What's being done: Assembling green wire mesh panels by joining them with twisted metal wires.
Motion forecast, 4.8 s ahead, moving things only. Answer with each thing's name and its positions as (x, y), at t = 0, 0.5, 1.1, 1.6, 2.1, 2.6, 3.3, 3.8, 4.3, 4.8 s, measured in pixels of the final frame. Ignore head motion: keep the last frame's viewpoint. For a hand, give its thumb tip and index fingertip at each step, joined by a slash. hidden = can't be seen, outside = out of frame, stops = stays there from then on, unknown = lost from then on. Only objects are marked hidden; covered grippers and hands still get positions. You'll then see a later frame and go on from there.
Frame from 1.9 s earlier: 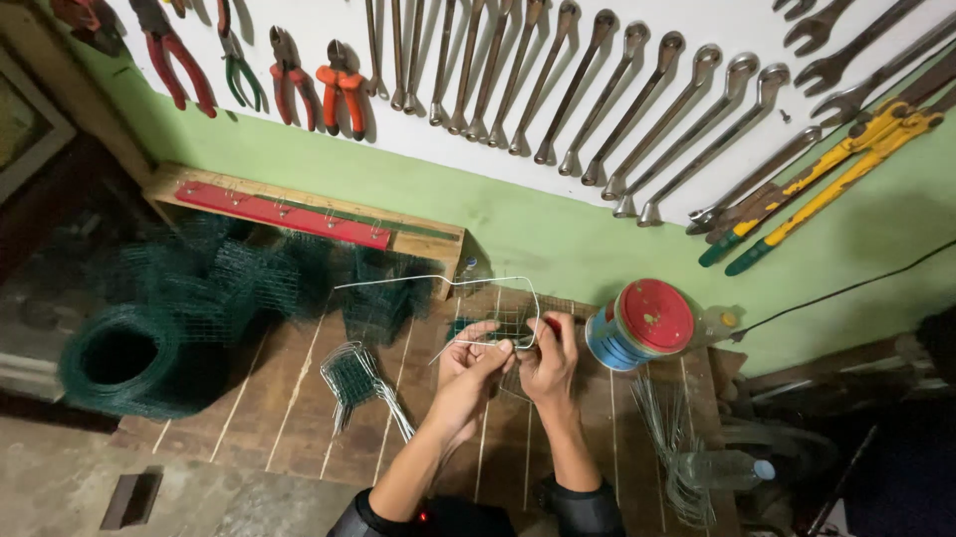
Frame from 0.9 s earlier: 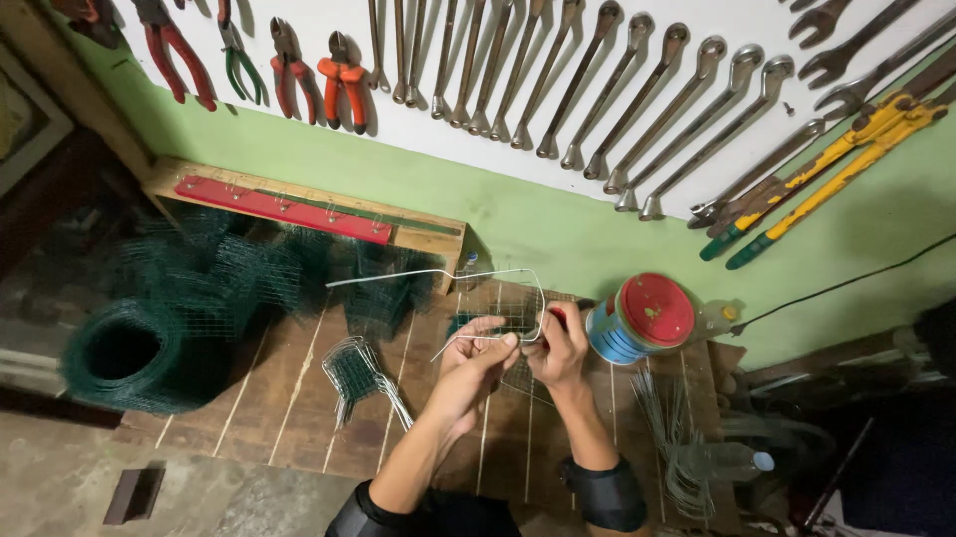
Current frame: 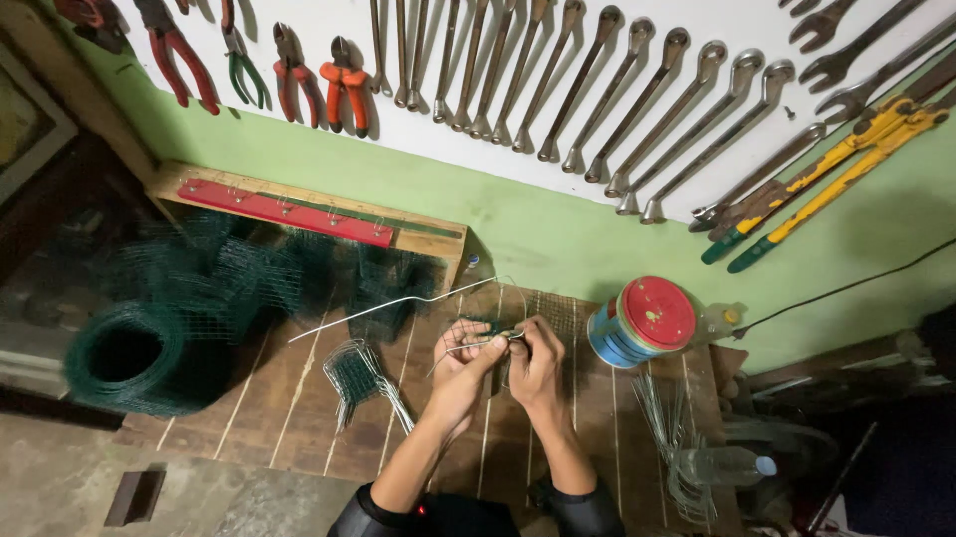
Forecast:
bent wire frame with green mesh panel: (478, 315) (483, 328) (482, 326) (486, 309) (519, 336) (512, 337) (516, 324) stops
small red-handled pliers: (517, 339) (514, 343) (513, 349) (548, 346) (578, 323) (562, 338) (574, 361) (583, 371) stops
left hand: (498, 342)/(484, 326) (501, 345)/(490, 342) (495, 341)/(486, 335) (495, 339)/(486, 323) (503, 360)/(496, 324) (487, 329)/(483, 305) (525, 349)/(527, 329) (536, 352)/(530, 321) stops
right hand: (512, 336)/(518, 332) (512, 341)/(505, 339) (510, 344)/(504, 353) (536, 343)/(529, 345) (557, 313)/(549, 304) (545, 334)/(541, 324) (551, 349)/(556, 354) (558, 351)/(564, 356) stops

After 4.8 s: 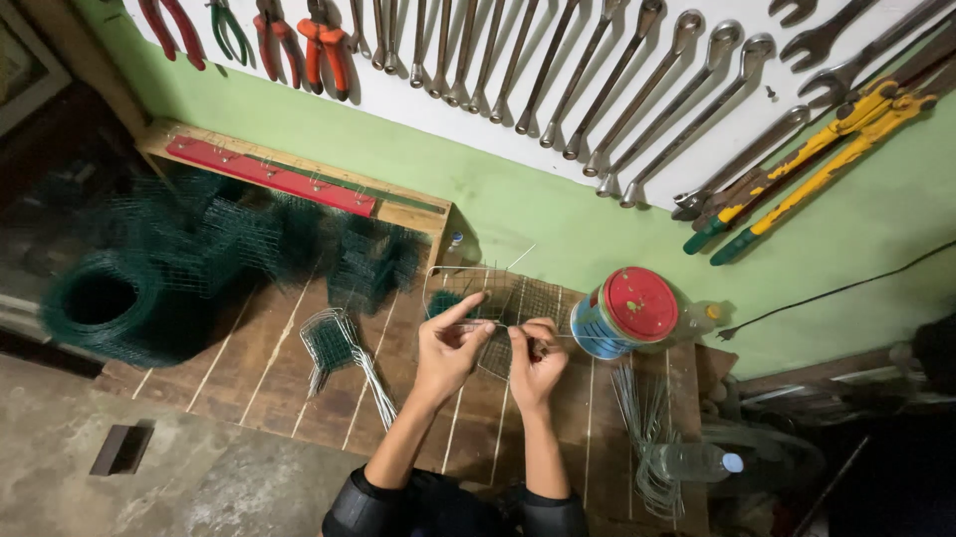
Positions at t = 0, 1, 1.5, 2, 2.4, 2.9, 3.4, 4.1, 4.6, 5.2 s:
bent wire frame with green mesh panel: (471, 297) (470, 297) (479, 300) (439, 284) (419, 273) (415, 271) (428, 276) (431, 266) (431, 265) (418, 272)
small red-handled pliers: (535, 351) (535, 358) (521, 347) (510, 325) (465, 316) (460, 309) (463, 309) (497, 289) (497, 285) (465, 307)
left hand: (490, 329)/(484, 295) (494, 330)/(486, 295) (497, 329)/(494, 301) (467, 309)/(456, 281) (448, 298)/(435, 271) (447, 297)/(435, 271) (446, 293)/(439, 271) (448, 299)/(445, 264) (449, 301)/(445, 264) (446, 299)/(437, 275)
right hand: (513, 329)/(519, 335) (508, 332)/(517, 328) (511, 330)/(512, 332) (499, 324)/(501, 311) (468, 312)/(457, 309) (464, 301)/(445, 293) (470, 304)/(456, 303) (471, 307)/(479, 277) (465, 302)/(479, 278) (460, 297)/(457, 298)

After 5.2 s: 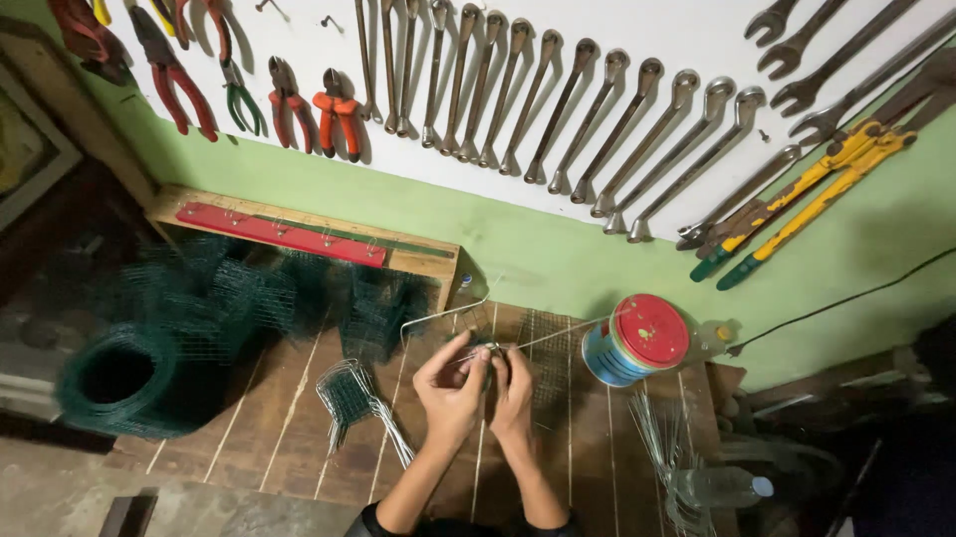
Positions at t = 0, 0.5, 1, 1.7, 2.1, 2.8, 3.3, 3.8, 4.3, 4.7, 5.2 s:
bent wire frame with green mesh panel: (453, 331) (435, 314) (449, 320) (451, 314) (457, 312) (512, 324) (531, 326) (524, 329) (522, 327) (520, 334) (514, 337)
small red-handled pliers: (500, 362) (491, 356) (518, 338) (516, 352) (509, 363) (545, 385) (559, 387) (579, 377) (544, 376) (537, 381) (522, 396)
left hand: (483, 357)/(471, 333) (465, 346)/(448, 313) (470, 353)/(460, 315) (482, 352)/(472, 319) (486, 345)/(472, 307) (514, 368)/(516, 316) (534, 369)/(530, 322) (529, 367)/(522, 330) (530, 365)/(523, 334) (528, 369)/(523, 339) (522, 371)/(518, 343)
right hand: (496, 354)/(491, 354) (487, 355)/(484, 344) (489, 358)/(505, 334) (491, 355)/(512, 348) (501, 361)/(509, 361) (558, 359)/(543, 364) (573, 361)/(562, 370) (573, 362)/(560, 366) (545, 372)/(535, 360) (540, 374)/(527, 369) (536, 374)/(518, 388)

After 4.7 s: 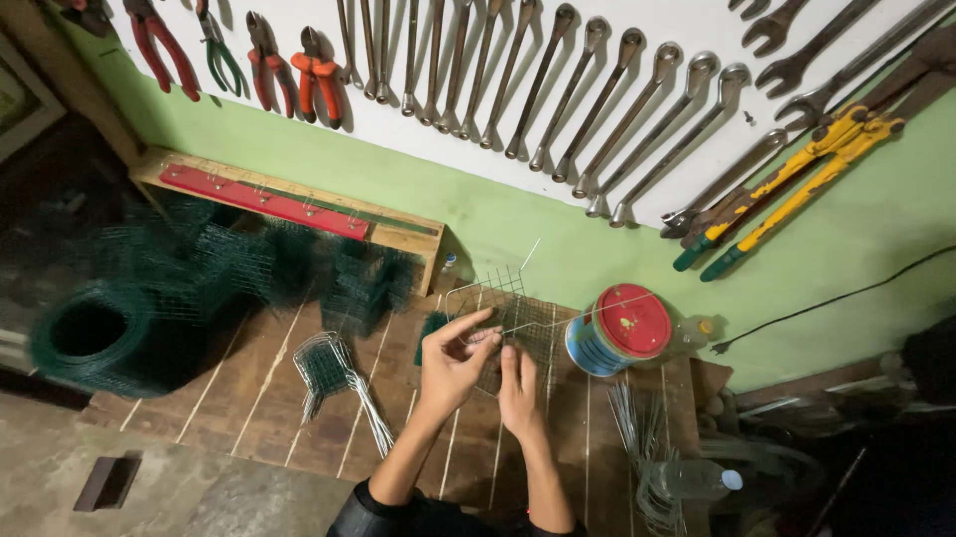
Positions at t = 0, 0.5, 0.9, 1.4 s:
small red-handled pliers: (506, 355) (492, 369) stops
right hand: (509, 348)/(498, 343) (506, 348)/(489, 362) stops

